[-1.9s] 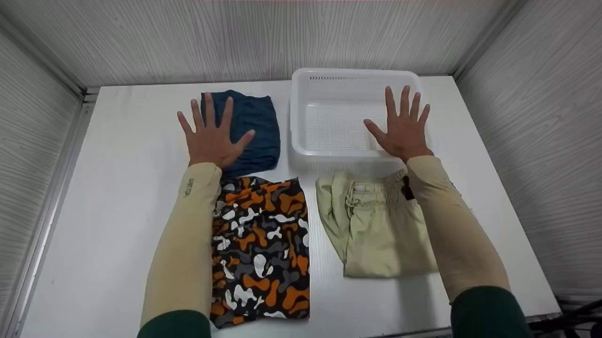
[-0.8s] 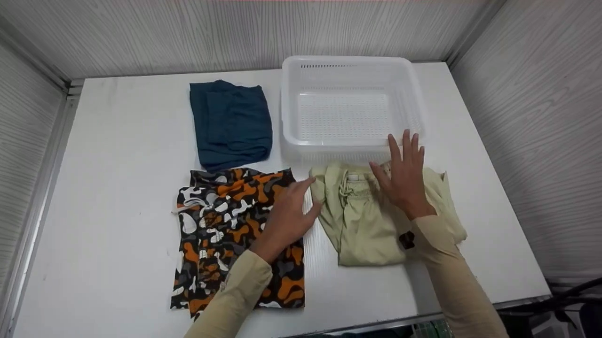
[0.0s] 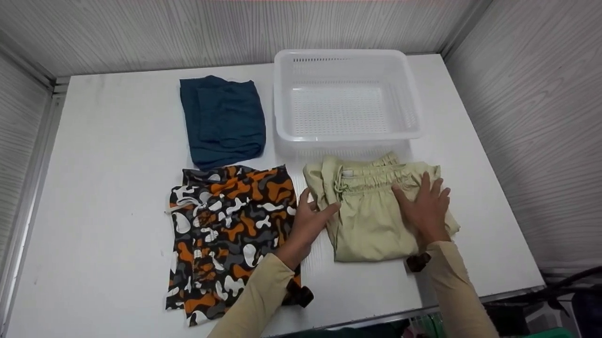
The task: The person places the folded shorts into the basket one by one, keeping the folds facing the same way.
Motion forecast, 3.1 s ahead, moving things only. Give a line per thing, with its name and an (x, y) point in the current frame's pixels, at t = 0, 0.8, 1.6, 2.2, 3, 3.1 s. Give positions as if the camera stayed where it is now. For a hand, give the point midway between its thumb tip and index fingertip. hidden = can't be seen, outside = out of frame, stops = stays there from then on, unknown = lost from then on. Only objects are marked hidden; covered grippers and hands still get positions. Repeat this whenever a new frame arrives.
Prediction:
light khaki folded shorts: (376, 208) (362, 208) (316, 213) (310, 213) (332, 189) (338, 173)
left hand: (319, 188) (327, 188) (259, 192) (260, 193) (267, 167) (269, 158)
right hand: (407, 175) (380, 177) (368, 184) (353, 190) (377, 165) (383, 155)

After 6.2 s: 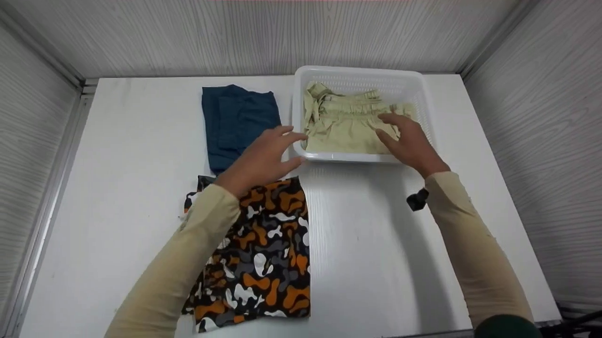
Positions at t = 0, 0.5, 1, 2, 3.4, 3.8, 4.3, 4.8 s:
orange camouflage folded shorts: (249, 252) (245, 247) (270, 249) (306, 233) (320, 233) (322, 234) (325, 234) (340, 223)
left hand: (303, 147) (290, 237) (319, 260) (340, 273) (270, 213) (263, 207) (281, 216) (279, 205)
right hand: (372, 121) (364, 177) (357, 187) (346, 193) (357, 210) (357, 208) (358, 204) (383, 194)

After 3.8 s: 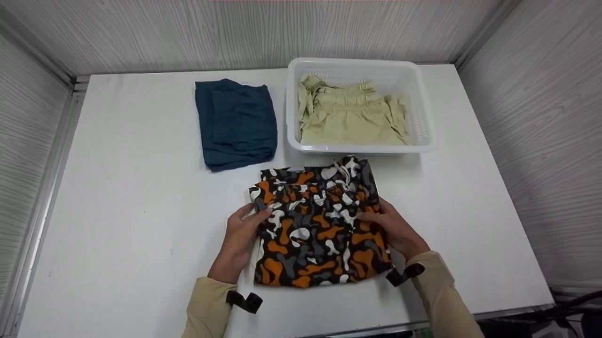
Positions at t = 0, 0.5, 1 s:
orange camouflage folded shorts: (318, 225) (322, 226) (335, 213)
left hand: (259, 201) (277, 209) (275, 198)
right hand: (353, 199) (354, 195) (378, 184)

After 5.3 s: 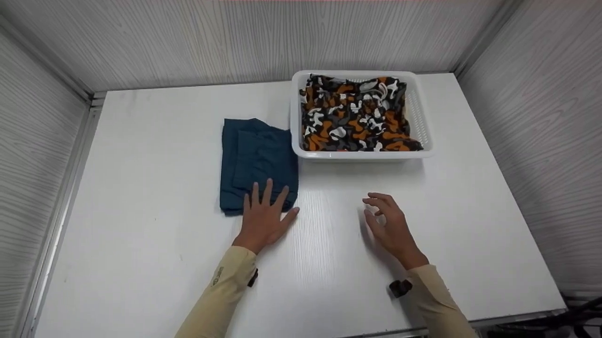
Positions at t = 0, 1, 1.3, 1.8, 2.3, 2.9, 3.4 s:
dark teal folded shorts: (259, 167) (297, 219) (315, 221) (322, 225) (327, 226) (325, 228) hidden
left hand: (289, 194) (308, 265) (317, 254) (338, 248) (320, 227) (281, 213) unknown

